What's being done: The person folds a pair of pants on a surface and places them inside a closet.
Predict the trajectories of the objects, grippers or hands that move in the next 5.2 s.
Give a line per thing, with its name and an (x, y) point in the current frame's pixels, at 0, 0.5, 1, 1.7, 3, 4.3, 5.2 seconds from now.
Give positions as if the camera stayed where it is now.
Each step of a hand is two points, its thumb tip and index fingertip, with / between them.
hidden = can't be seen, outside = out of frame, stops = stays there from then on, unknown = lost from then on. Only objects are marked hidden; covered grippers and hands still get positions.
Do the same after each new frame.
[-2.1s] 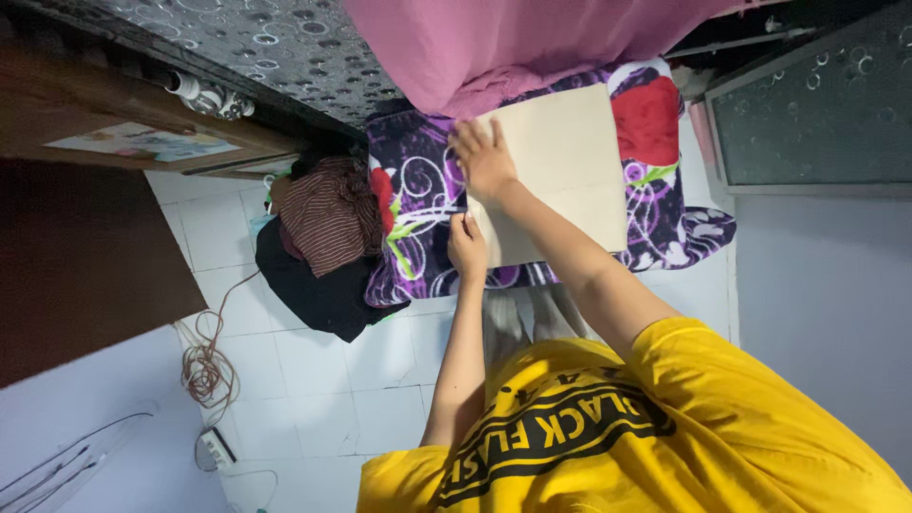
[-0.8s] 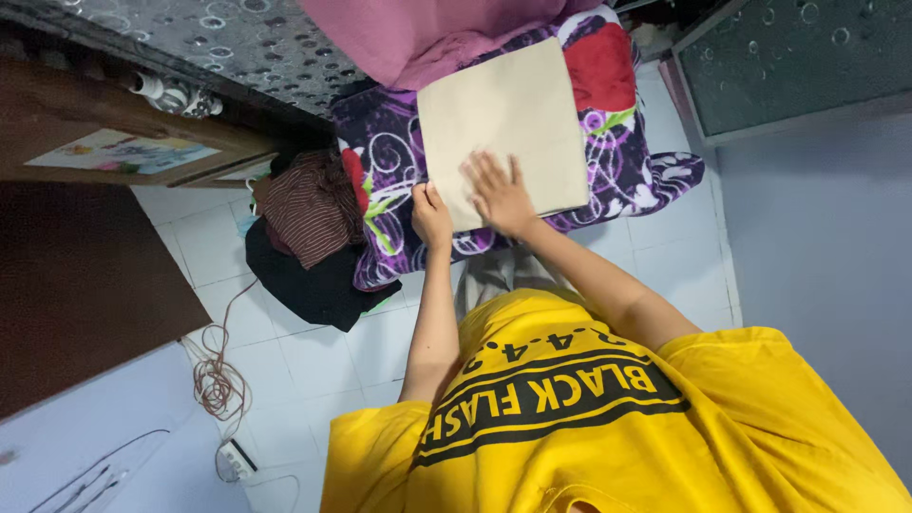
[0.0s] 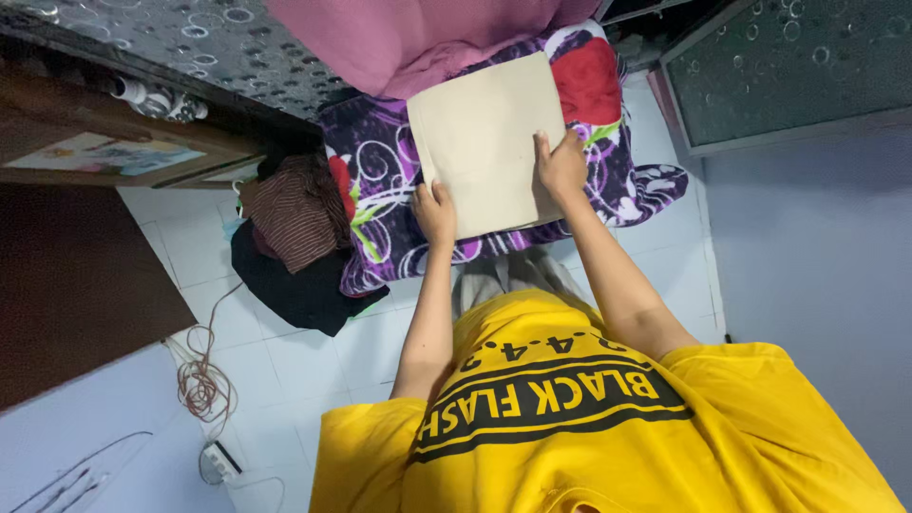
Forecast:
beige folded pants: (489, 147) (495, 137) (509, 141) (509, 141) (509, 141) (509, 141) (502, 83)
left hand: (438, 181)/(430, 185) (451, 174)/(430, 165) (485, 163)/(463, 132) (461, 99)/(443, 74) (494, 181)/(474, 148) (454, 203)/(443, 195) (459, 93)/(439, 77)
right hand: (539, 134)/(568, 134) (548, 127)/(575, 99) (542, 142)/(556, 110) (521, 70)/(533, 35) (551, 167)/(566, 132) (467, 116)/(468, 69) (565, 45)/(568, 22)

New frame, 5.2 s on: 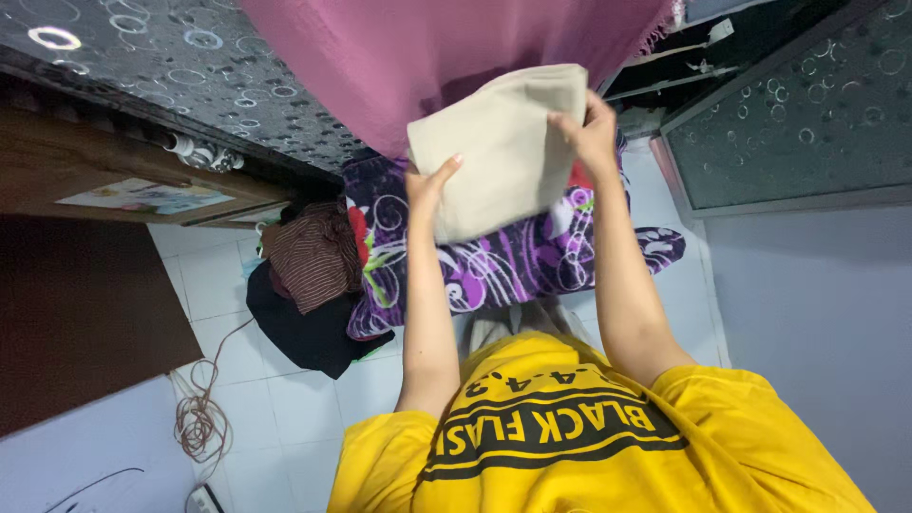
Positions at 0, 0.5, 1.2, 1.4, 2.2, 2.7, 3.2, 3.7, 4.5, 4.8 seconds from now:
beige folded pants: (499, 152) (506, 178) (501, 179) (503, 174) (501, 178) (503, 180) (498, 177) stops
left hand: (460, 158)/(443, 142) (452, 235)/(465, 220) (432, 187)/(414, 175) (439, 177)/(419, 168) (441, 172)/(435, 182) (443, 172)/(445, 175) (437, 172)/(419, 170) (431, 176)/(413, 167) (450, 173)/(428, 149) (448, 172)/(426, 149)
right hand: (557, 122)/(559, 102) (581, 211)/(566, 208) (457, 252)/(462, 206) (469, 230)/(457, 202) (464, 267)/(458, 219) (480, 249)/(468, 216) (462, 248)/(440, 230) (459, 269)/(447, 252) (495, 163)/(495, 128) (495, 135)/(509, 105)

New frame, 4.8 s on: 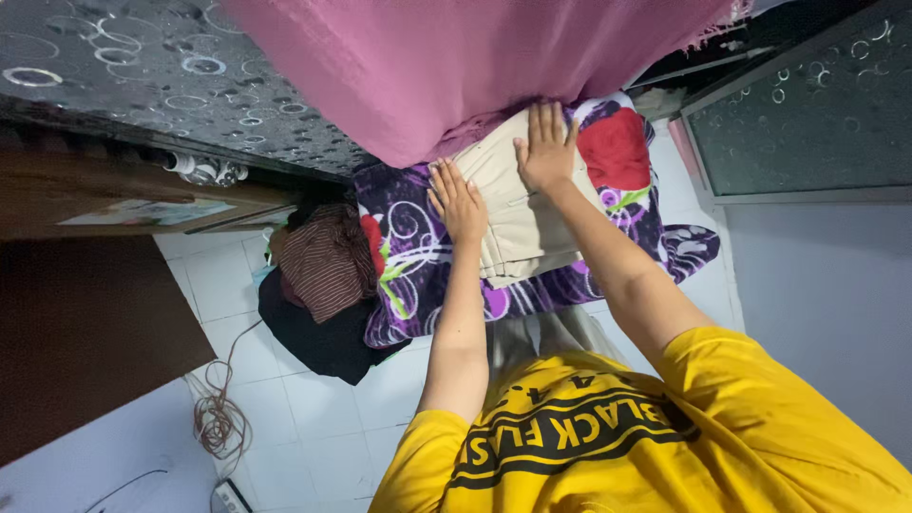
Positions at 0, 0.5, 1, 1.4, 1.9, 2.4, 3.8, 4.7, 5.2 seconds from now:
left hand: (470, 182)/(446, 160) (467, 183)/(445, 158) (468, 183)/(445, 159) (468, 184)/(445, 161) (487, 205)/(455, 188) (488, 210)/(457, 190) (485, 210)/(455, 191) (468, 197)/(435, 189) (461, 184)/(450, 191)
right hand: (516, 142)/(531, 110) (505, 151)/(501, 121) (503, 200)/(508, 163) (530, 230)/(539, 195) (536, 239)/(541, 203) (538, 145)/(530, 122) (519, 134)/(530, 101) (549, 174)/(576, 140) (475, 243)/(485, 207)

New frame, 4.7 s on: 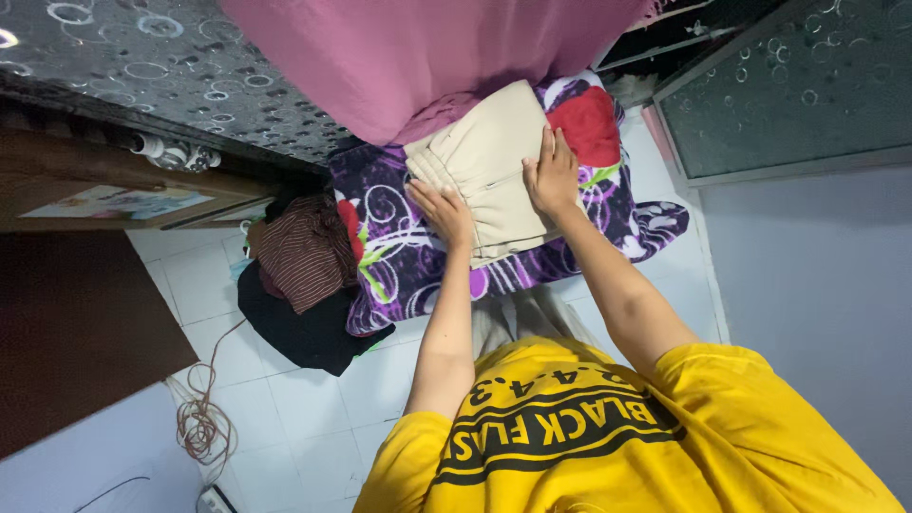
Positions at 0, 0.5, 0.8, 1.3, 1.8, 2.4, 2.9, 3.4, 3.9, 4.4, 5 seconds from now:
beige folded pants: (492, 172) (498, 173) (495, 167) (496, 175) (491, 173) (489, 193) (490, 193) (502, 191) stops
left hand: (447, 187)/(413, 180) (439, 173)/(428, 181) (427, 173)/(421, 182) (436, 170)/(417, 184) (462, 172)/(421, 155) (538, 196)/(539, 174) (510, 196)/(494, 164) (535, 196)/(525, 161) (481, 170)/(466, 141) (440, 176)/(414, 162) (457, 239)/(449, 245)
right hand: (525, 161)/(551, 127) (455, 233)/(464, 195) (446, 230)/(448, 190) (472, 218)/(475, 181) (475, 179)/(486, 142) (554, 165)/(527, 165) (535, 173)/(551, 170) (551, 155)/(560, 131) (521, 155)/(524, 124) (520, 154)/(523, 125) (483, 215)/(482, 183)

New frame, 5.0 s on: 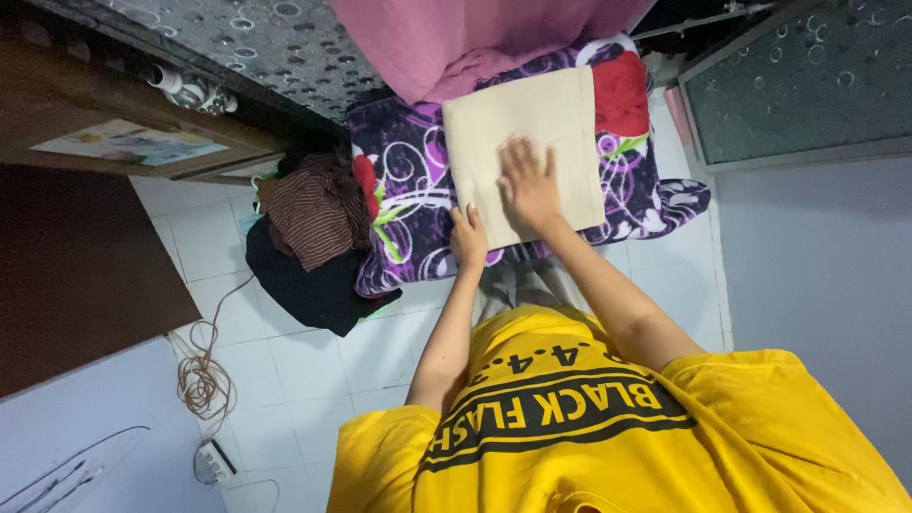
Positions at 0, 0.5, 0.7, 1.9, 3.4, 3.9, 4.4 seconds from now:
left hand: (472, 205)/(462, 212) (470, 211)/(461, 212) (449, 203)/(440, 195) (485, 128)/(466, 100) (441, 137)/(433, 128) (469, 216)/(469, 223) (484, 239)/(486, 247)
right hand: (502, 182)/(503, 147) (545, 182)/(561, 149) (577, 151)/(606, 123) (549, 91)/(572, 66) (542, 117)/(543, 87) (461, 109)/(462, 87) (441, 99)/(449, 94)

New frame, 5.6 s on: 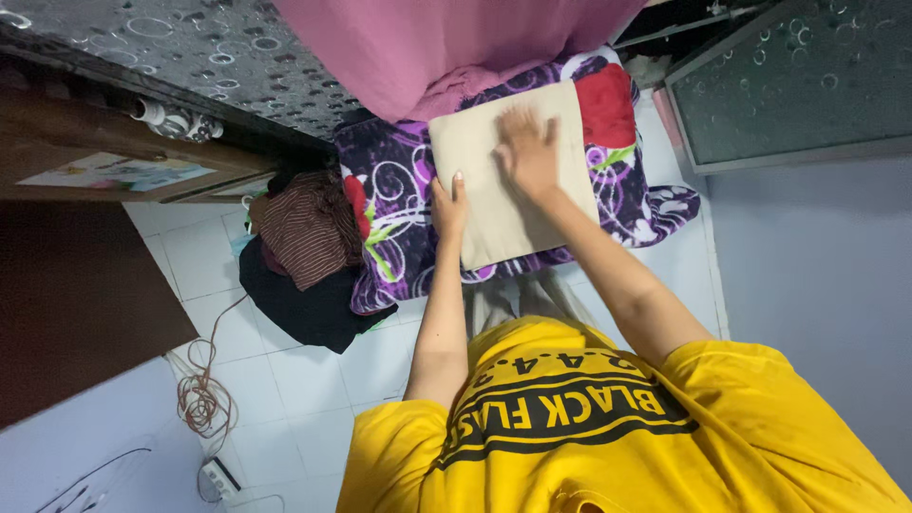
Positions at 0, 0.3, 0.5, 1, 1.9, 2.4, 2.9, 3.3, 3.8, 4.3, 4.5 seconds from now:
left hand: (458, 176)/(439, 176) (459, 176)/(436, 171) (459, 179)/(438, 175) (457, 206)/(450, 213) (473, 192)/(455, 168) (492, 150)/(474, 118) (484, 145)/(464, 117) (485, 147)/(465, 118) (473, 176)/(452, 151) (474, 226)/(453, 203) (475, 227)/(453, 202)
right hand: (499, 150)/(503, 116) (504, 174)/(504, 141) (515, 175)/(518, 141) (547, 184)/(565, 151) (549, 173)/(563, 138) (508, 142)/(514, 109) (536, 118)/(553, 84) (524, 185)/(545, 143) (564, 192)/(583, 159) (498, 212)/(483, 182) (483, 168)/(476, 134)

